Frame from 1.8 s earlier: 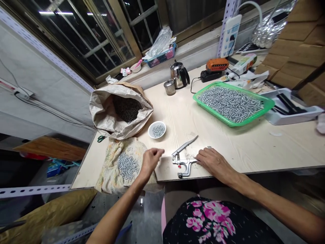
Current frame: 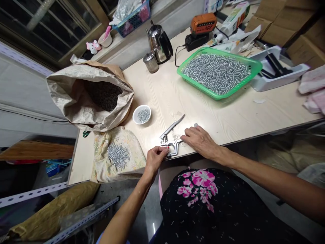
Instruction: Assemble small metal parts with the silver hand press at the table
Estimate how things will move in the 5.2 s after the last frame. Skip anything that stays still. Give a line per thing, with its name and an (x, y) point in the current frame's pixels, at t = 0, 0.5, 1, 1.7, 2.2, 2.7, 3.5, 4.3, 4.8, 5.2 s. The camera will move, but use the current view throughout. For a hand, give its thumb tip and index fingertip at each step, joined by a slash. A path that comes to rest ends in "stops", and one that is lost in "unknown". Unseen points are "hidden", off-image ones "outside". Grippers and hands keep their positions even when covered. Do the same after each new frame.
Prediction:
silver hand press: (172, 140) (172, 139) (172, 140) (175, 141) (174, 142) (181, 136) (181, 138) (167, 139) (167, 141) (167, 142)
left hand: (170, 149)/(167, 153) (172, 150)/(167, 153) (174, 152)/(168, 155) (174, 150)/(168, 154) (170, 149)/(166, 151) (181, 143)/(178, 125) (181, 140)/(178, 140) (155, 147)/(156, 150) (154, 145)/(152, 149) (118, 131)/(120, 133)
right hand: (187, 138)/(186, 142) (186, 138)/(185, 141) (179, 122)/(177, 123) (186, 145)/(185, 128) (186, 142)/(188, 135) (188, 141)/(183, 127) (185, 137)/(187, 137) (181, 144)/(178, 140) (179, 140)/(180, 141) (180, 142)/(179, 141)

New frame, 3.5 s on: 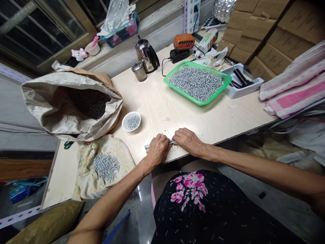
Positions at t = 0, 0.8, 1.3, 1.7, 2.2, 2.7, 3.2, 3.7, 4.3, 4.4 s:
silver hand press: (171, 143) (158, 145) (157, 147) (157, 148) (157, 148) (157, 147) (157, 147) (158, 148) (161, 149) (164, 146)
left hand: (171, 145)/(168, 145) (146, 154)/(146, 157) (145, 152)/(143, 156) (107, 140)/(108, 142) (115, 153)/(117, 154) (153, 156)/(154, 158) (154, 158)/(154, 162) (154, 159)/(153, 163) (160, 154)/(158, 143) (162, 154)/(162, 140)
right hand: (174, 142)/(176, 141) (171, 149)/(168, 145) (169, 145)/(170, 146) (170, 147)/(169, 146) (170, 146)/(170, 147) (170, 144)/(171, 148) (170, 145)/(171, 148) (167, 150)/(161, 132) (169, 152)/(169, 142) (169, 152)/(168, 140)

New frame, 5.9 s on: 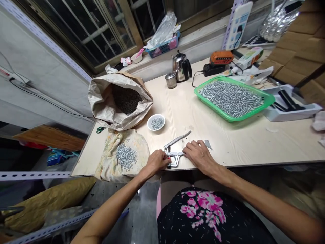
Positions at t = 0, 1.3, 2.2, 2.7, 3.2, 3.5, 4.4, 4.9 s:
silver hand press: (174, 151) (174, 150) (175, 150) (175, 151) (175, 150) (175, 151) (184, 150) (185, 150)
left hand: (169, 160)/(166, 164) (132, 142)/(132, 145) (170, 159)/(168, 161) (172, 160)/(168, 165) (172, 161)/(168, 166) (171, 160)/(168, 165) (184, 156)/(183, 145) (184, 155)/(183, 145)
right hand: (185, 151)/(186, 154) (186, 152)/(185, 152) (186, 150)/(186, 153) (186, 150)/(186, 154) (184, 154)/(183, 147) (186, 156)/(180, 137) (190, 153)/(189, 148) (191, 153)/(187, 149)

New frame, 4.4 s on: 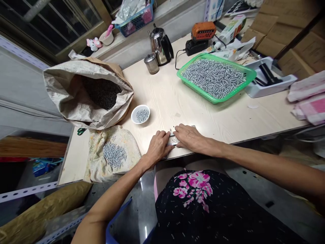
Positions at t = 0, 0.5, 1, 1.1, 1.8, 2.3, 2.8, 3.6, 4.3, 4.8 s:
silver hand press: (172, 140) (173, 140) (163, 141) (164, 139) (167, 135) (173, 136) (171, 137) (171, 135) stops
small metal pin: hidden hidden hidden hidden hidden hidden hidden (151, 139) (164, 143) (164, 143)
left hand: (173, 146)/(171, 135) (173, 145)/(171, 135) (148, 149)/(149, 151) (148, 148)/(150, 150) (155, 148)/(155, 148) (121, 127)/(123, 126) (113, 141)/(114, 141) (148, 142)/(152, 139) (166, 143)/(162, 145) (168, 143)/(163, 146)
right hand: (178, 142)/(177, 138) (179, 142)/(175, 139) (175, 142)/(175, 144) (175, 141)/(175, 143) (178, 137)/(178, 138) (184, 139)/(184, 139) (183, 141)/(183, 140) (183, 139)/(182, 139) (181, 134)/(182, 139) (181, 135)/(182, 139)

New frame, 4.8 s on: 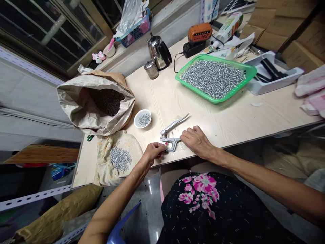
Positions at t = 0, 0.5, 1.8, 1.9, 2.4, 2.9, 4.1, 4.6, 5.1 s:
silver hand press: (171, 137) (171, 138) (173, 142) (173, 143) (173, 143) (174, 143) (184, 144) (174, 146) (173, 133)
small metal pin: (167, 146) (167, 147) (169, 153) (170, 153) (170, 153) (170, 154) hidden hidden hidden
left hand: (170, 146)/(165, 149) (171, 148)/(165, 151) (174, 154)/(168, 157) (174, 154)/(169, 157) (176, 154)/(170, 158) (173, 154)/(170, 156) (185, 146)/(183, 145) (159, 144)/(159, 145) (165, 152)/(163, 151)
right hand: (182, 137)/(184, 141) (183, 137)/(183, 141) (174, 125)/(173, 128) (175, 126)/(174, 128) (175, 125)/(175, 127) (181, 146)/(177, 129) (188, 142)/(188, 146) (184, 151)/(185, 148) (185, 137)/(185, 138)

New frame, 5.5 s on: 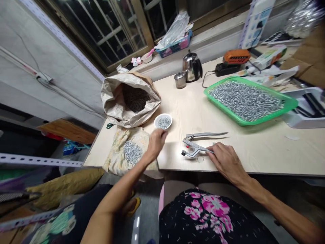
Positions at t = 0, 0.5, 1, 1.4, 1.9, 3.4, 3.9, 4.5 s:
silver hand press: (195, 144) (193, 151) (192, 151) (192, 149) (193, 149) (191, 153) stops
small metal pin: hidden hidden hidden (182, 153) (183, 154) (185, 160) (186, 160) hidden
left hand: (166, 134)/(168, 134) (140, 149)/(141, 152) (142, 147)/(144, 148) (183, 153)/(182, 154) (184, 154)/(183, 156) (188, 161)/(183, 164) (189, 161)/(184, 163) (187, 158)/(185, 157)
right hand: (209, 152)/(208, 153) (205, 158)/(205, 157) (204, 157)/(204, 157) (205, 155)/(205, 157) (205, 153)/(205, 157) (191, 140)/(189, 142) (197, 158)/(195, 137) (205, 156)/(206, 145)

